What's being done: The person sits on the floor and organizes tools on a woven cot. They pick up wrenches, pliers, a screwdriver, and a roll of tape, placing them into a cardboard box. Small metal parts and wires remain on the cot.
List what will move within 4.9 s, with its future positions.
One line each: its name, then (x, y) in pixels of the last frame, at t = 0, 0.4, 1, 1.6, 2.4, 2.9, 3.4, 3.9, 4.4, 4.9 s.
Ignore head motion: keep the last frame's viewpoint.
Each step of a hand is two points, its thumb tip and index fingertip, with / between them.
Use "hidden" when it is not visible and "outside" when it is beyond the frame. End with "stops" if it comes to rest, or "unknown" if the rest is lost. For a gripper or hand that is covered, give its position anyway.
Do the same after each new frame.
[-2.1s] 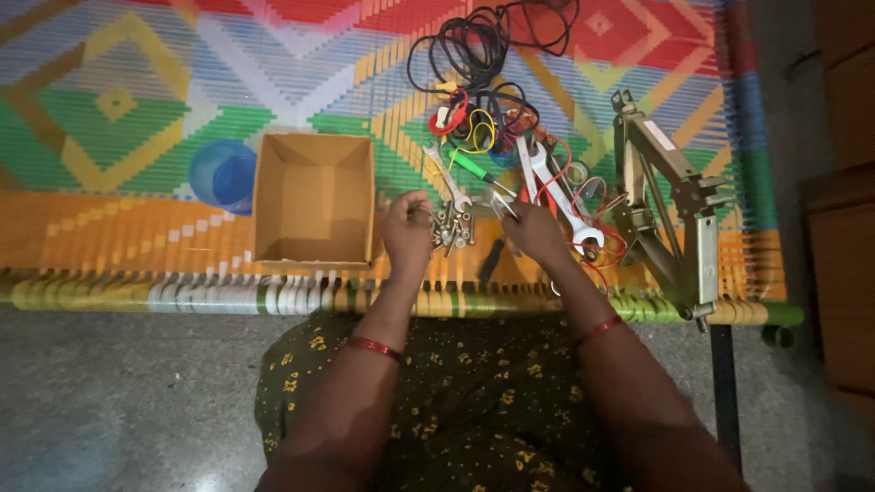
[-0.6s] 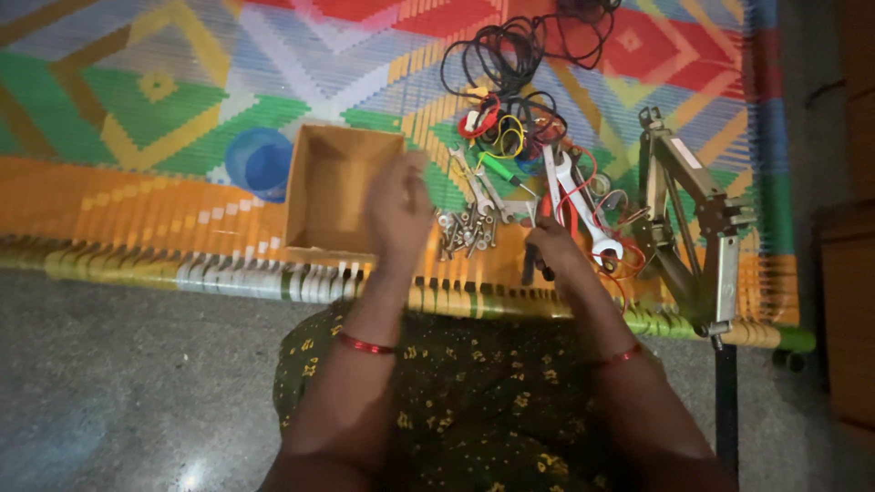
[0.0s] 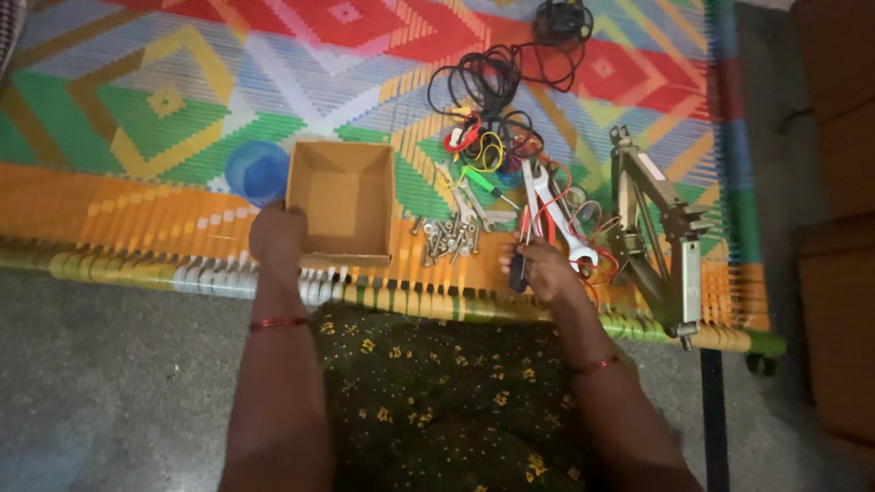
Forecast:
cardboard box: (340, 201) (364, 184) (481, 316) (483, 322) (472, 342) (474, 342) (475, 338) (475, 335) (480, 336) (482, 337)
black-handled screwdrivers: (521, 262) (541, 250) (475, 324) (445, 329) (437, 344) (433, 343) (437, 350) stops
left hand: (295, 208)/(288, 211) (317, 217)/(309, 226) (438, 340)/(428, 301) (435, 270)/(420, 241) (426, 281)/(438, 278) (428, 271)/(442, 276) (408, 253)/(413, 250) (429, 252)/(436, 248) (431, 251)/(439, 247) (435, 252)/(443, 248)
right hand: (524, 246)/(516, 235) (554, 231)/(552, 226) (464, 311)/(463, 295) (438, 319)/(440, 304) (439, 328)/(444, 316) (438, 325)/(444, 309) (474, 276)/(471, 278) (480, 206)/(482, 201) (473, 214)/(488, 206) (511, 199)/(511, 200)

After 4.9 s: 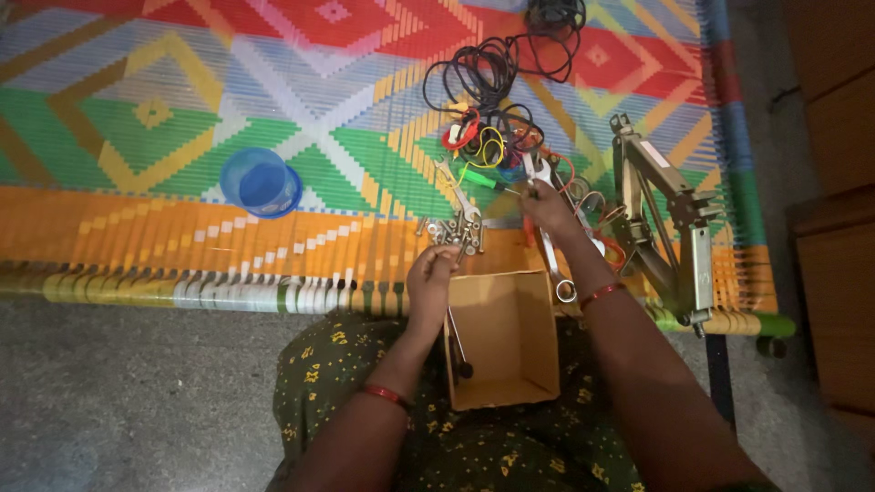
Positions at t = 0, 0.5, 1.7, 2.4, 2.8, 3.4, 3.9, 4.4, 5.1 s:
small silver wrenches: (488, 209) (497, 221) (472, 332) (466, 344) (463, 339) (464, 334) (461, 344) (458, 342) (458, 337)
right hand: (520, 196)/(520, 197) (501, 230)/(505, 211) (467, 340)/(475, 329) (470, 335)/(469, 316) (466, 330)/(471, 315) (465, 325)/(469, 309) (461, 336)/(467, 313) (458, 373)/(467, 356) (465, 365)/(472, 340)

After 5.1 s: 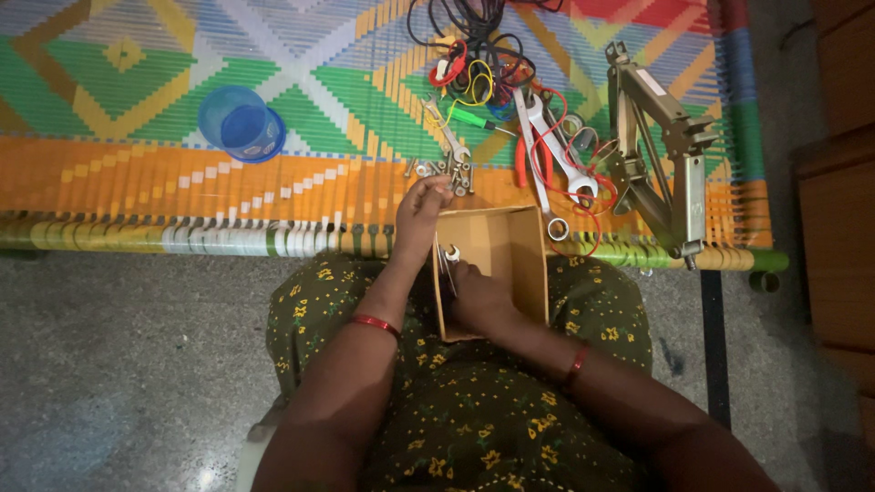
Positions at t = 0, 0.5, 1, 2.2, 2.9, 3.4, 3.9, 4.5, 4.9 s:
medium silver wrenches: (446, 130) (446, 130) (446, 130) (446, 130) (446, 130) (446, 130) (440, 114) (440, 110) (462, 155)
left hand: (440, 190)/(447, 179) (438, 190)/(445, 181) (439, 190)/(445, 182) (437, 188)/(443, 179) (437, 191)/(444, 182) (420, 187)/(429, 183) (461, 197)/(473, 187) (454, 198)/(469, 184) (459, 190)/(470, 181)
right hand: (458, 298)/(465, 274) (451, 286)/(457, 277) (457, 274)/(465, 268) (451, 279)/(454, 279) (455, 283)/(465, 274) (470, 246)/(465, 235) (451, 138)/(461, 131) (452, 129)/(460, 125) (487, 115)/(492, 110)

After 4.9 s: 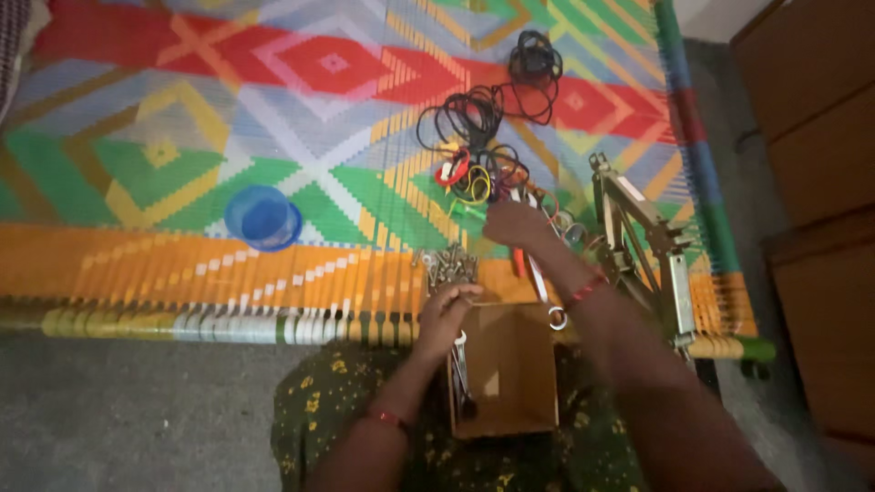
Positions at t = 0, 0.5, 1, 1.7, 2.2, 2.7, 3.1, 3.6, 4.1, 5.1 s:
medium silver wrenches: (468, 263) (510, 347) (473, 370) (460, 376) stops
thin red wire: (576, 274) (576, 274) (576, 274) (576, 274) (576, 274) (575, 269) (571, 264) (561, 251) (546, 255) (534, 264)
right hand: (490, 227)/(494, 221) (515, 369)/(514, 361) (472, 384)/(472, 372) (463, 401)/(467, 384) (475, 384)/(478, 376) (603, 286)/(601, 280) (600, 269)/(599, 262) (585, 260)/(594, 243) (541, 290)/(545, 274) (568, 245)/(570, 244)

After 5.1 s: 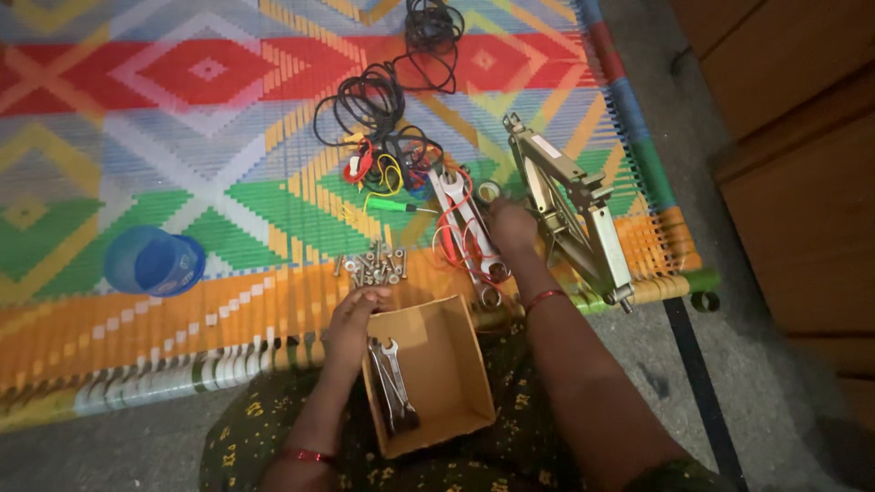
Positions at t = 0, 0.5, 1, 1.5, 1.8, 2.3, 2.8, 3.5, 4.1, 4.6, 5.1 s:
green-handled screwdriver: (396, 206) (396, 206) (396, 206) (396, 206) (396, 206) (396, 206) (396, 206) (396, 206) (393, 209) (440, 208) (402, 369)
dark hex key: hidden hidden hidden hidden hidden (390, 329) (389, 373) (398, 377) stops
right hand: (491, 214)/(494, 212) (524, 244)/(528, 232) (498, 241)/(518, 225) (513, 234)/(523, 227) (511, 212)/(516, 207) (417, 340)/(418, 332) (380, 380)/(386, 371) (431, 240)/(432, 235) (405, 232)/(405, 223) (420, 252)/(443, 179) (393, 395)/(385, 340)

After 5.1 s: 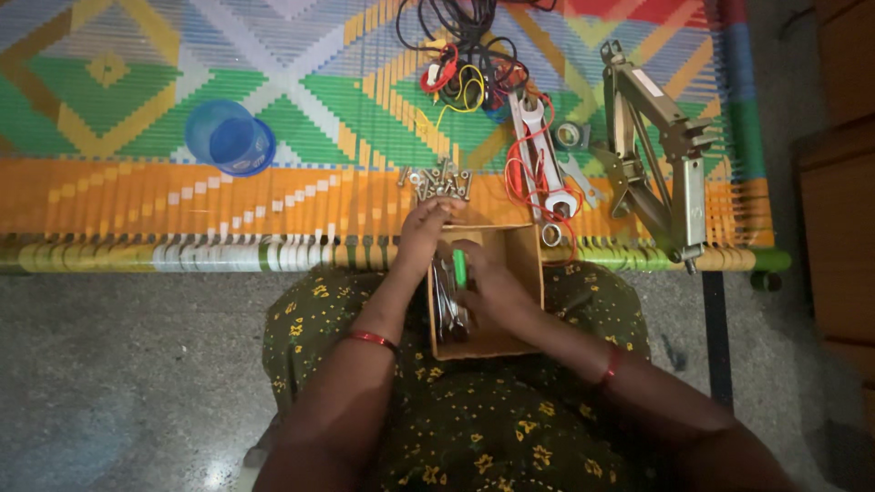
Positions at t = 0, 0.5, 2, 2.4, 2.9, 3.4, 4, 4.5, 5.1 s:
roll of tape: (569, 134) (569, 134) (569, 132) (567, 134) (528, 199) (490, 250) stops
right hand: (455, 295)/(455, 242) (464, 285)/(466, 269) (571, 150)/(565, 144) (567, 147)/(568, 149) (538, 245)/(531, 237) (488, 284)/(481, 275) (595, 150)/(594, 143) (580, 169)/(576, 161) (577, 166)/(581, 159)

